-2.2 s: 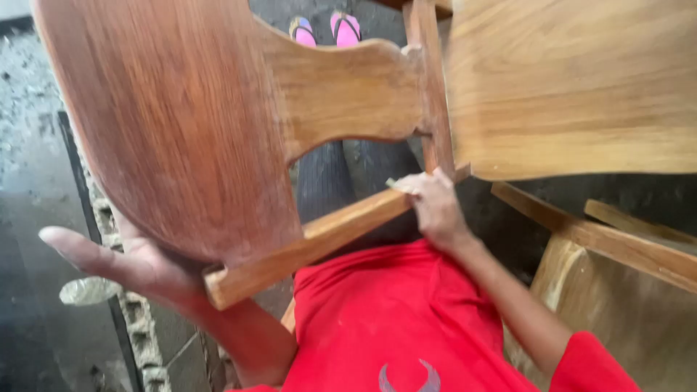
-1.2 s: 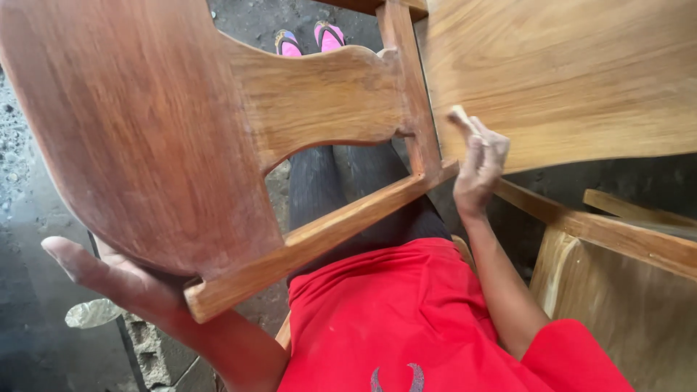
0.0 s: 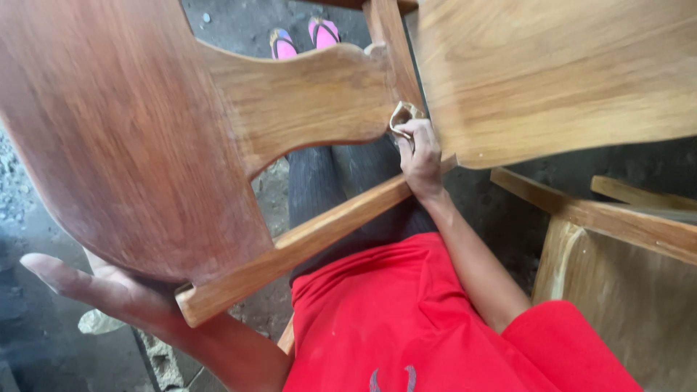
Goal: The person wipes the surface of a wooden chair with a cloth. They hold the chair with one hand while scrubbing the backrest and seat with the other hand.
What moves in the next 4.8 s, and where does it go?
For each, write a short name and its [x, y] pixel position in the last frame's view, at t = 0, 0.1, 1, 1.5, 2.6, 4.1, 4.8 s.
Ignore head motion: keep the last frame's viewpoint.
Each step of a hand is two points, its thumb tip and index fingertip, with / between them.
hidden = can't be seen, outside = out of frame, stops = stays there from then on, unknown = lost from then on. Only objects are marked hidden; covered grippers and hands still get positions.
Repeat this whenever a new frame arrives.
wooden chair with curved backrest: [340, 96] [341, 99] [333, 101] [330, 101] [340, 90] [371, 52] [351, 78]
small worn beige cloth: [404, 118] [403, 119] [336, 131] [364, 130] [444, 118] [339, 82] [236, 71]
left hand: [30, 262]/[59, 157] [32, 260]/[67, 156] [16, 272]/[57, 164] [2, 278]/[46, 163] [29, 253]/[66, 159] [116, 198]/[44, 147] [103, 220]/[31, 180]
right hand: [400, 132]/[399, 131] [397, 130]/[399, 131] [338, 157]/[337, 159] [370, 149]/[367, 156] [459, 134]/[454, 118] [337, 122]/[320, 94] [232, 121]/[220, 74]

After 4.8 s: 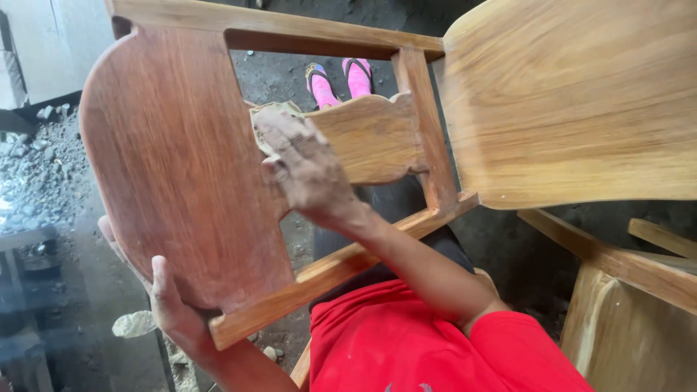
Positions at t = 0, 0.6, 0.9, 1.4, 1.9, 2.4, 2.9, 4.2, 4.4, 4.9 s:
small worn beige cloth: [274, 122] [316, 117] [367, 114] [392, 143] [414, 159] [365, 173] [373, 170] [276, 199] [332, 177] [405, 149]
left hand: [160, 260]/[107, 221] [161, 260]/[95, 231] [165, 258]/[126, 213] [155, 267]/[124, 214] [155, 264]/[130, 222] [156, 261]/[149, 230] [159, 247]/[135, 225] [157, 256]/[132, 224] [157, 260]/[126, 222] [159, 259]/[138, 226]
right hand: [267, 164]/[260, 125] [327, 161]/[314, 134] [365, 146]/[357, 107] [378, 171]/[387, 143] [408, 182]/[407, 156] [377, 197]/[371, 196] [388, 189]/[384, 191] [297, 212]/[286, 197] [353, 196]/[348, 195] [406, 174]/[406, 171]

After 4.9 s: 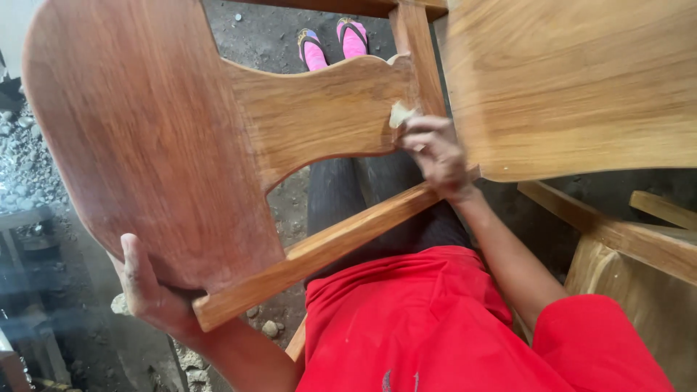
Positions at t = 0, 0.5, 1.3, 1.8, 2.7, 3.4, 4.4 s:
wooden chair with curved backrest: [362, 107] [363, 104] [324, 132] [321, 129] [335, 122] [323, 123] [296, 129]
small worn beige cloth: [402, 118] [422, 123] [256, 205] [279, 235] [263, 204] [224, 253] [153, 230]
left hand: [128, 239]/[108, 203] [131, 238]/[112, 205] [116, 228]/[85, 204] [118, 233]/[98, 208] [119, 234]/[100, 213] [76, 226]/[62, 195] outside/[49, 198]
right hand: [403, 146]/[403, 142] [418, 142]/[418, 141] [266, 227]/[260, 221] [285, 255]/[282, 250] [260, 214]/[254, 211] [250, 302]/[216, 292] [194, 319]/[153, 269]

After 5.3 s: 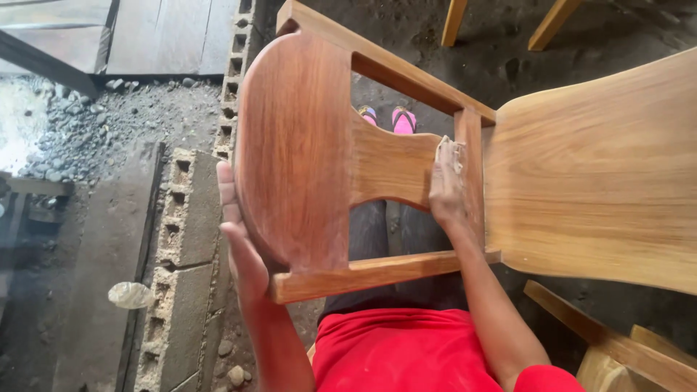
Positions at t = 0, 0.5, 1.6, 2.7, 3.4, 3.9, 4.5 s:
wooden chair with curved backrest: [419, 170] [426, 157] [446, 158] [439, 169] [463, 163] [482, 161] [474, 168]
small worn beige cloth: [451, 155] [444, 132] [495, 130] [469, 118] [511, 131] [484, 164] [482, 174]
left hand: [218, 231]/[222, 163] [277, 201]/[231, 164] [292, 199]/[245, 164] [262, 212]/[226, 186] [299, 200]/[262, 157] [336, 195]/[292, 146] [321, 203]/[278, 158]
right hand: [434, 160]/[431, 147] [435, 143]/[431, 122] [500, 141]/[500, 129] [467, 136]/[461, 122] [514, 134]/[520, 125] [490, 167]/[504, 152] [473, 192]/[479, 170]

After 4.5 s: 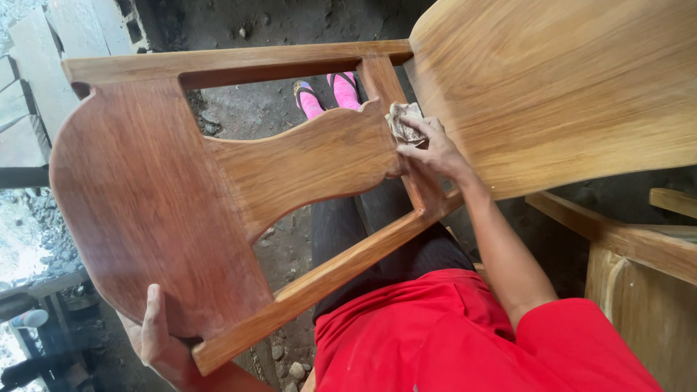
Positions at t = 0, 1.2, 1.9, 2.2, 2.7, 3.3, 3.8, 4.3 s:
wooden chair with curved backrest: [346, 152] [344, 154] [343, 152] [342, 152] [336, 152] [302, 151] stops
small worn beige cloth: [406, 124] [398, 127] [378, 143] [394, 118] [362, 78] [367, 96] [363, 80] [357, 70]
left hand: [155, 293]/[110, 254] [155, 293]/[111, 255] [155, 291]/[106, 253] [156, 289]/[108, 254] [154, 289]/[109, 254] [136, 286]/[93, 254] [138, 284]/[97, 254] [134, 282]/[100, 248]
right hand: [402, 148]/[403, 120] [414, 135]/[424, 103] [387, 143]/[384, 138] [398, 124]/[407, 92] [368, 85]/[361, 82] [372, 92]/[363, 89] [367, 82]/[362, 78] [358, 70]/[351, 67]

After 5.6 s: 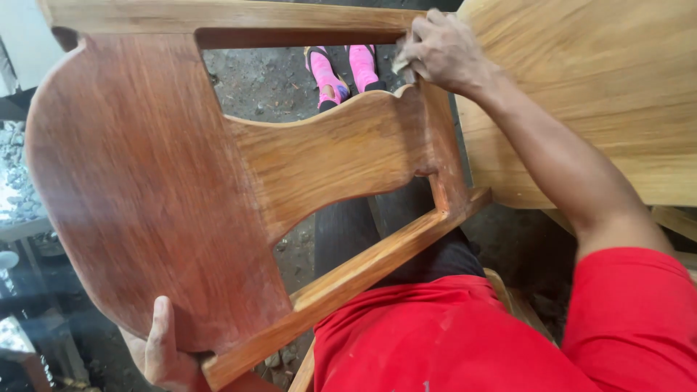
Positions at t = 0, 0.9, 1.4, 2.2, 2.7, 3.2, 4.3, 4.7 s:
wooden chair with curved backrest: [368, 144] [338, 143] [341, 141] [330, 139] [346, 141] [329, 141] [331, 141] [322, 140]
small worn beige cloth: [404, 62] [215, 52] [227, 50] [286, 53] [288, 55] [254, 23] [247, 21] [325, 23]
left hand: [160, 304]/[105, 257] [153, 305]/[106, 263] [161, 302]/[125, 267] [156, 300]/[101, 265] [174, 311]/[163, 303] [150, 302]/[103, 251] [167, 306]/[109, 286] [150, 304]/[111, 251]
right hand: [402, 47]/[405, 49] [221, 33]/[228, 46] [259, 29]/[241, 44] [301, 28]/[285, 47] [279, 58]/[299, 26] [272, 9]/[281, 17] [259, 45]/[247, 33] [319, 43]/[316, 41]

